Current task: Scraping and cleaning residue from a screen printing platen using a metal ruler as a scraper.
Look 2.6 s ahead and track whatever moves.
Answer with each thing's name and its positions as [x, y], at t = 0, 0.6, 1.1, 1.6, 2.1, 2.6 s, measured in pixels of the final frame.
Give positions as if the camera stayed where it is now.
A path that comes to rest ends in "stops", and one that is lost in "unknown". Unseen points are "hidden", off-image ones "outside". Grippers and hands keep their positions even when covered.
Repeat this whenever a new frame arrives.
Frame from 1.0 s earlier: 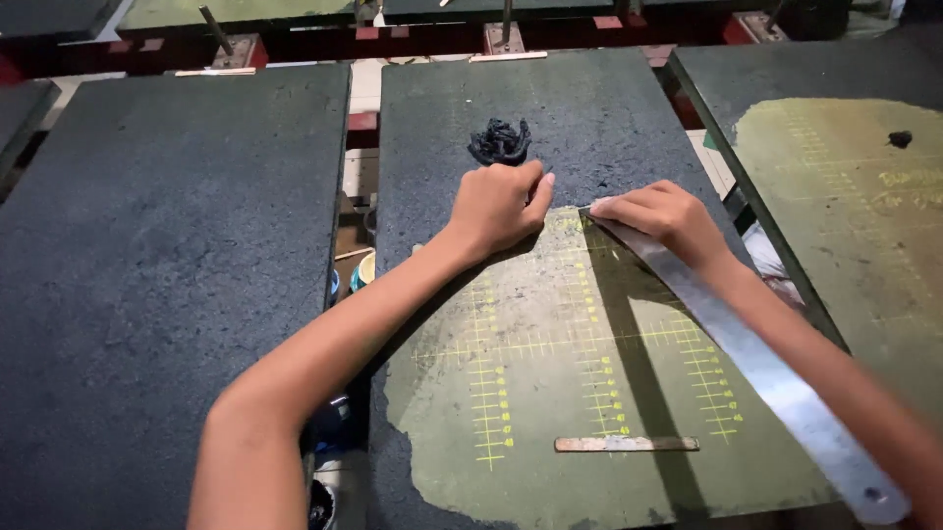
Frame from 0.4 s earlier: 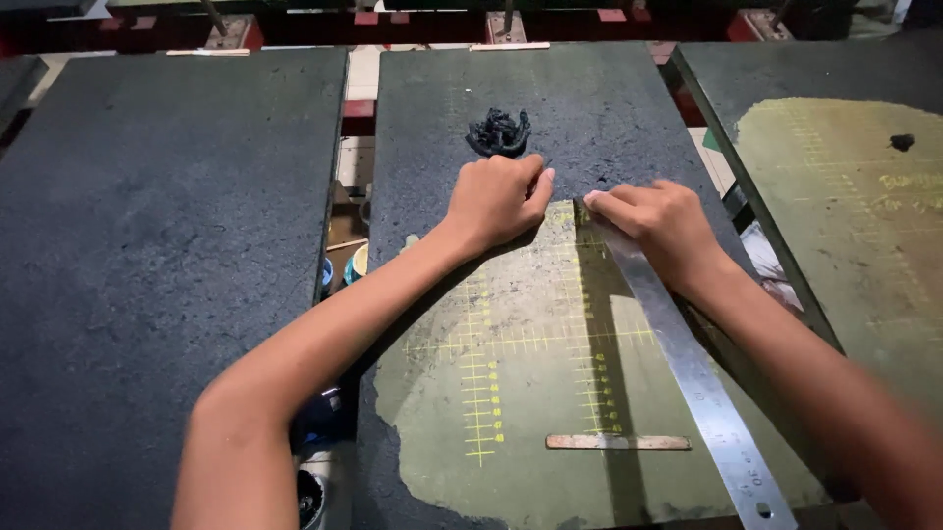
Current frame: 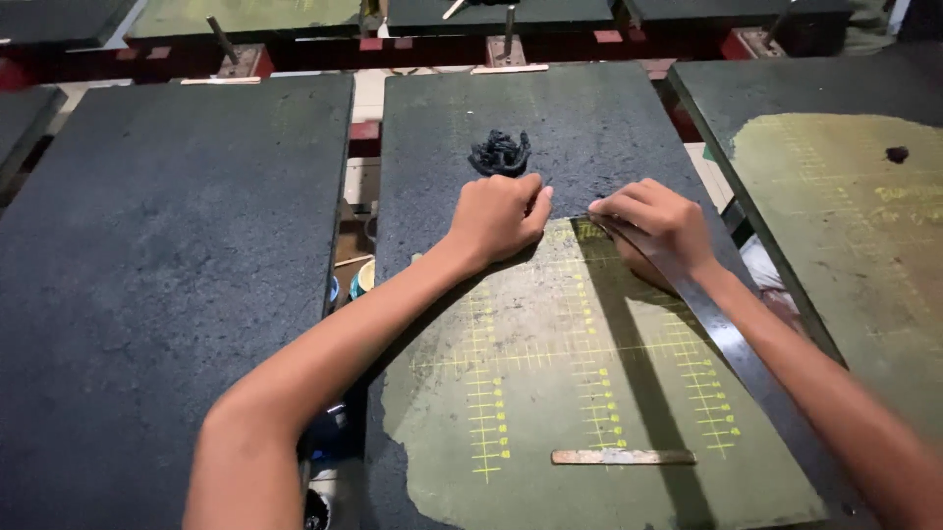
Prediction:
long steel ruler: [723, 342] [700, 349] [741, 301] [719, 343] [739, 317] [748, 297]

